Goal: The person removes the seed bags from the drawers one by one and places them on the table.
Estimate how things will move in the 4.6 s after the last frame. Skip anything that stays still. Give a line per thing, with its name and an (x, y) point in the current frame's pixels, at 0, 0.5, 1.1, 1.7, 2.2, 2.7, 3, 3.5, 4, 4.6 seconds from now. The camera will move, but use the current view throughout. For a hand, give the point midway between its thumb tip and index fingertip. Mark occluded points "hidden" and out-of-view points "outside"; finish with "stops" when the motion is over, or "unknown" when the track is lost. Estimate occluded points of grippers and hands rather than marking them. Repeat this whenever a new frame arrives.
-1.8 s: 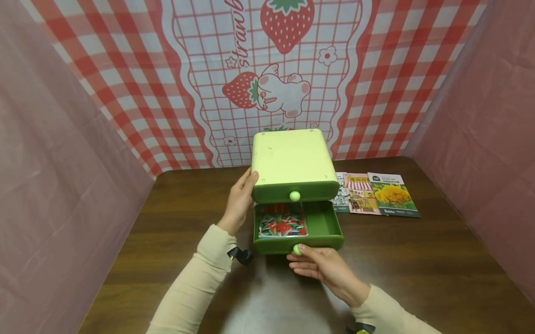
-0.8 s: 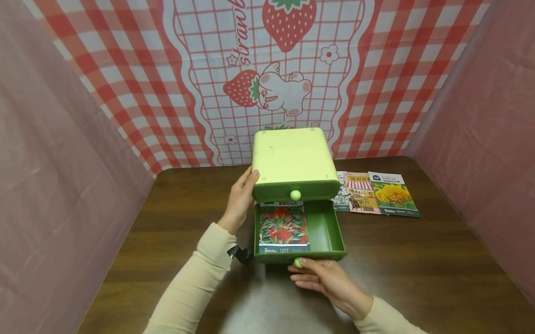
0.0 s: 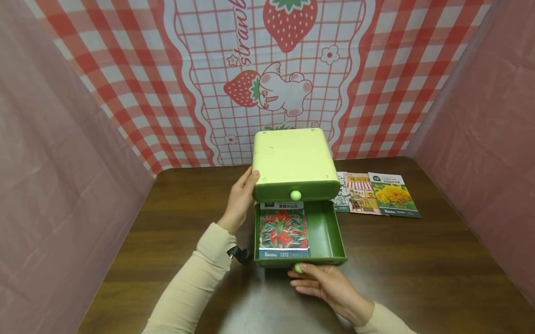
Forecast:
right hand: (301, 264) (301, 268) (313, 270) (328, 231) (314, 217) (301, 222) (298, 225) (296, 227) (295, 229) (299, 217)

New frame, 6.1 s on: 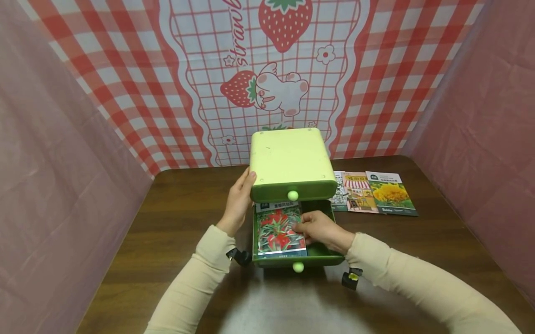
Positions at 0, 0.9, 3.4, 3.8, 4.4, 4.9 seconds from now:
red balsam flower seed packet: (280, 229) (282, 225) (386, 208) (369, 213) (353, 226) (348, 232)
right hand: (303, 228) (304, 221) (404, 204) (384, 211) (365, 228) (365, 234)

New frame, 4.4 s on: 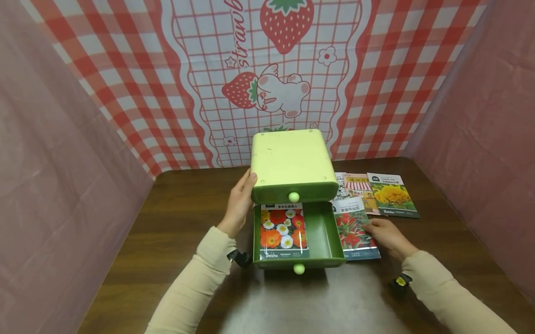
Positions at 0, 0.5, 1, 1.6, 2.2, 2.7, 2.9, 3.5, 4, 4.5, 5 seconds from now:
red balsam flower seed packet: (354, 228) (349, 235) stops
right hand: (366, 229) (366, 235) (368, 236) (367, 233) (365, 213) (341, 211) (325, 217) (303, 224) (296, 230) stops

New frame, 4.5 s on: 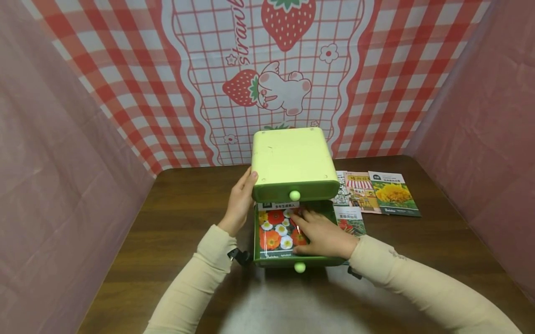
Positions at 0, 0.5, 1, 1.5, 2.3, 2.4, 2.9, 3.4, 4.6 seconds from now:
right hand: (296, 230) (295, 228) (294, 226) (296, 216) (303, 212) (304, 214) (304, 219) (306, 217) (309, 213)

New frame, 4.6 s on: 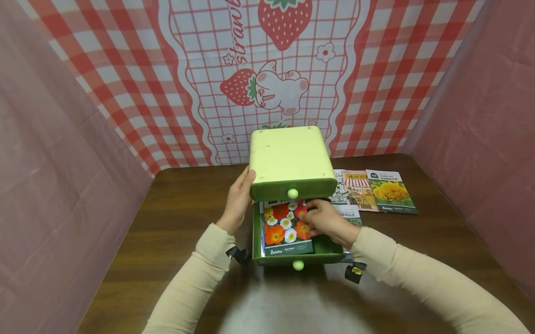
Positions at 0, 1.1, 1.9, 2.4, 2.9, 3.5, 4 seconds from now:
orange and white poppy seed packet: (287, 225) (302, 233) (342, 239) (376, 212) (390, 200) (383, 215) (379, 226)
right hand: (307, 211) (320, 220) (354, 220) (394, 199) (405, 192) (402, 208) (397, 219)

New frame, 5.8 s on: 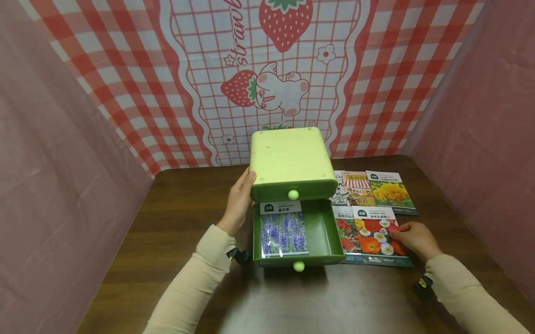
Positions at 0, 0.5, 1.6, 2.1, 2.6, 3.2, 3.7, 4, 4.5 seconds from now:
right hand: (400, 233) (401, 231) (337, 213) (306, 220) (299, 225) (297, 230) (296, 230) (295, 226) (300, 215)

